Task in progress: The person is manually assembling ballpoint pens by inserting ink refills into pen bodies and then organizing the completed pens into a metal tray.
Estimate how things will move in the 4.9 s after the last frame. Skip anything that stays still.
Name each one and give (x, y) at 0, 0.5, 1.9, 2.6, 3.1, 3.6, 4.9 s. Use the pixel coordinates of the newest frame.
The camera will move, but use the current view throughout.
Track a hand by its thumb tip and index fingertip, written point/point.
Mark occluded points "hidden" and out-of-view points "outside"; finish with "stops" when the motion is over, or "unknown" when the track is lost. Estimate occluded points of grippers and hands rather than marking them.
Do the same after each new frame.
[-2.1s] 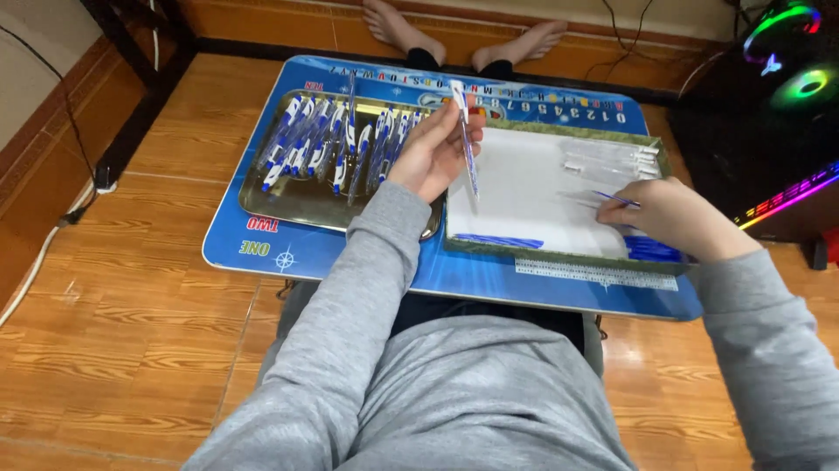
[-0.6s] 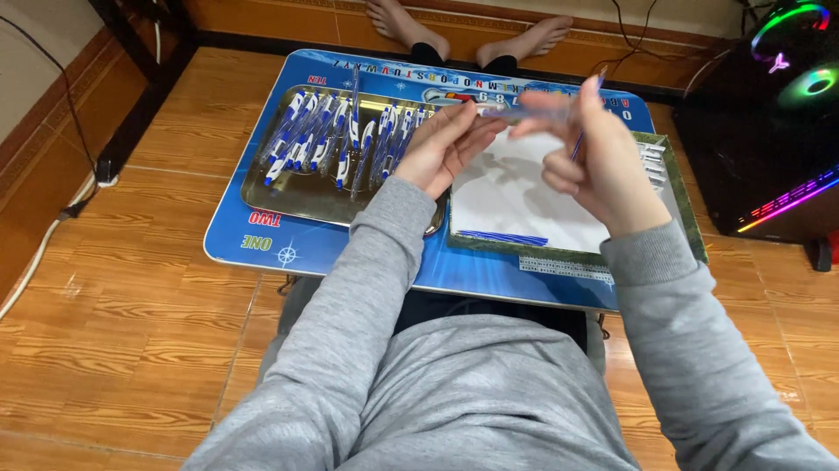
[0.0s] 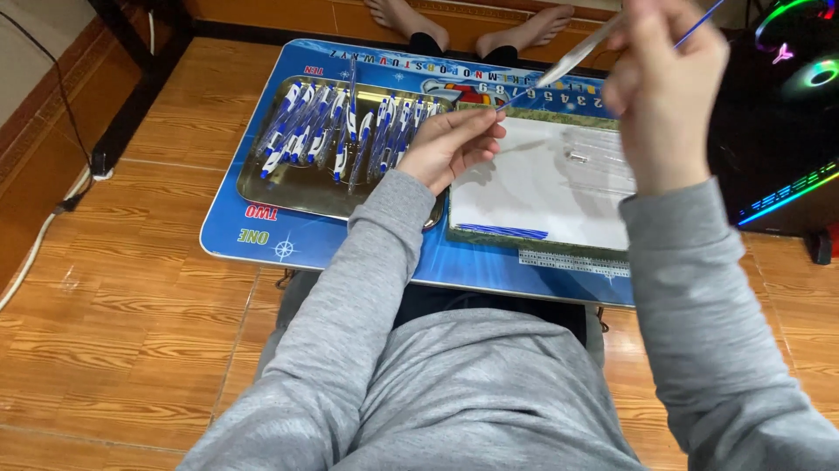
clear pen barrel with white clip: (583, 48) (691, 95) (495, 157) (606, 129) (620, 134) hidden hidden
thin blue ink refill: (695, 26) (759, 81) (505, 158) (630, 124) (651, 117) (583, 57) (539, 171)
thin blue ink refill: (516, 98) (489, 72) (492, 75) (477, 71) (493, 68) (486, 123) (511, 221)
left hand: (490, 117)/(502, 114) (470, 103)/(484, 92) (470, 101)/(483, 93) (462, 97)/(472, 88) (474, 106)/(481, 95) (478, 138)/(481, 129) (502, 211)/(486, 225)
right hand: (643, 14)/(632, 16) (718, 70)/(731, 51) (501, 168)/(496, 160) (612, 135)/(619, 130) (630, 140)/(632, 130) (542, 73)/(525, 76) (520, 185)/(514, 207)

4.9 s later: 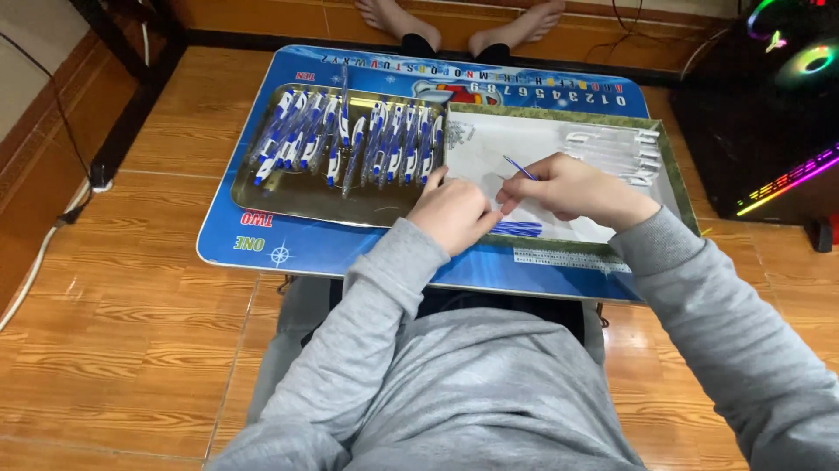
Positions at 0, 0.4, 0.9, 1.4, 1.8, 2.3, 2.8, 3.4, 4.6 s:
thin blue ink refill: (527, 174) (537, 173) (586, 138) (589, 147) (548, 145) (534, 144) (555, 116) (664, 68) (673, 214)
clear pen barrel with white clip: hidden hidden (299, 131) (300, 120) (476, 123) (470, 126) (494, 142) (529, 147) (479, 156)
blue plastic pen plunger: hidden hidden hidden hidden (446, 80) (436, 85) (482, 87) (634, 51) (657, 222)
left hand: (493, 214)/(478, 228) (403, 156)/(399, 150) (334, 165)/(326, 158) (316, 117)/(301, 112) (459, 87)/(450, 92) (455, 89)/(441, 98) (506, 127)/(491, 111) (530, 155)/(535, 147) (485, 129)/(498, 121)
right hand: (509, 188)/(503, 210) (512, 183)/(508, 207) (574, 126)/(543, 156) (589, 106)/(550, 132) (519, 116)/(488, 107) (509, 125)/(484, 123) (574, 96)/(533, 94) (654, 39)/(627, 44) (655, 223)/(666, 222)

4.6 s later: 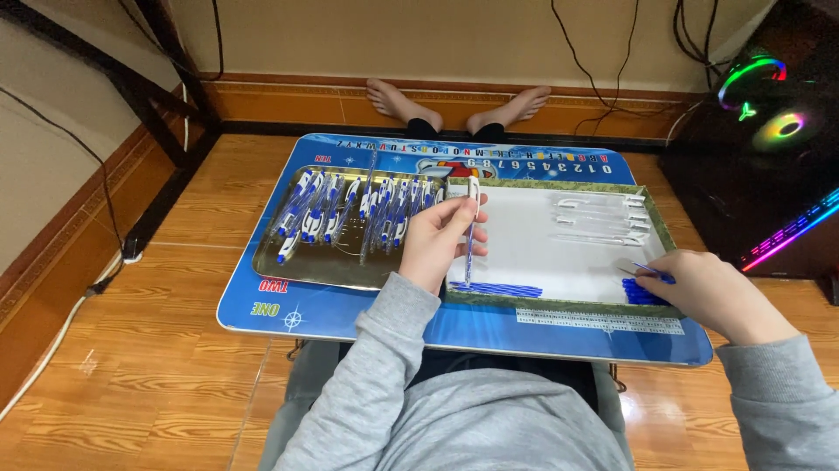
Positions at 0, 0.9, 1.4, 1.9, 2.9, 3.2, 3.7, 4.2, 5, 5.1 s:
thin blue ink refill: (655, 273) (566, 240) (567, 145) (606, 188) (623, 216) (627, 211) (515, 205) (518, 189) (549, 217) (543, 223)
clear pen barrel with white clip: (471, 229) (510, 222) (529, 141) (590, 185) (590, 211) (588, 212) hidden hidden hidden hidden
thin blue ink refill: hidden hidden (490, 209) (496, 195) (496, 202) (494, 199) (484, 214) (485, 204) (448, 212) (446, 212)
left hand: (474, 206)/(485, 199) (456, 202)/(455, 191) (480, 222)/(486, 219) (475, 230)/(485, 227) (478, 236)/(486, 231) (476, 236)/(481, 226) (479, 238)/(481, 230) (477, 241)/(477, 232) (457, 227)/(457, 223) (453, 226)/(455, 223)
right hand: (640, 282)/(652, 281) (543, 245)/(521, 218) (532, 144)/(520, 133) (590, 195)/(594, 180) (609, 222)/(618, 214) (612, 223)/(623, 211) (494, 186)/(480, 192) (503, 169)/(488, 179) (534, 228)/(549, 230) (538, 242)/(550, 241)

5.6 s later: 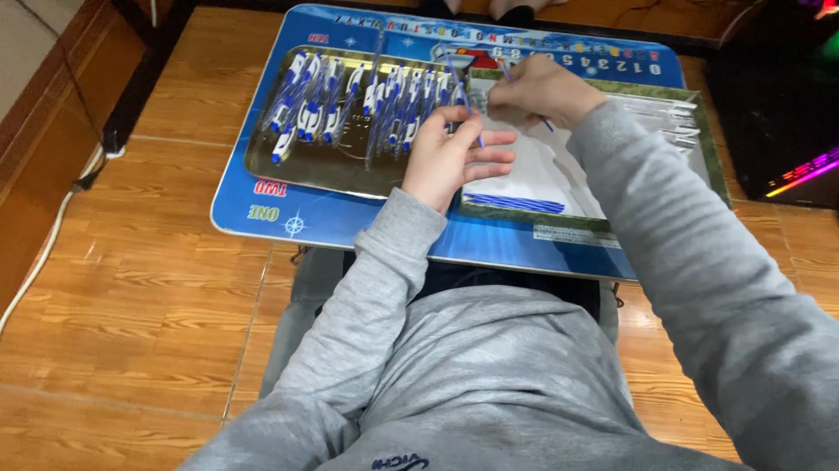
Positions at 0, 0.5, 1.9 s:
thin blue ink refill: (527, 98) (543, 86) (536, 174)
thin blue ink refill: (467, 102) (468, 99) (505, 196)
left hand: (475, 118)/(474, 113) (479, 120)/(477, 114) (511, 123)/(523, 117)
right hand: (492, 101)/(496, 108) (510, 88)/(514, 96) (529, 201)/(520, 195)

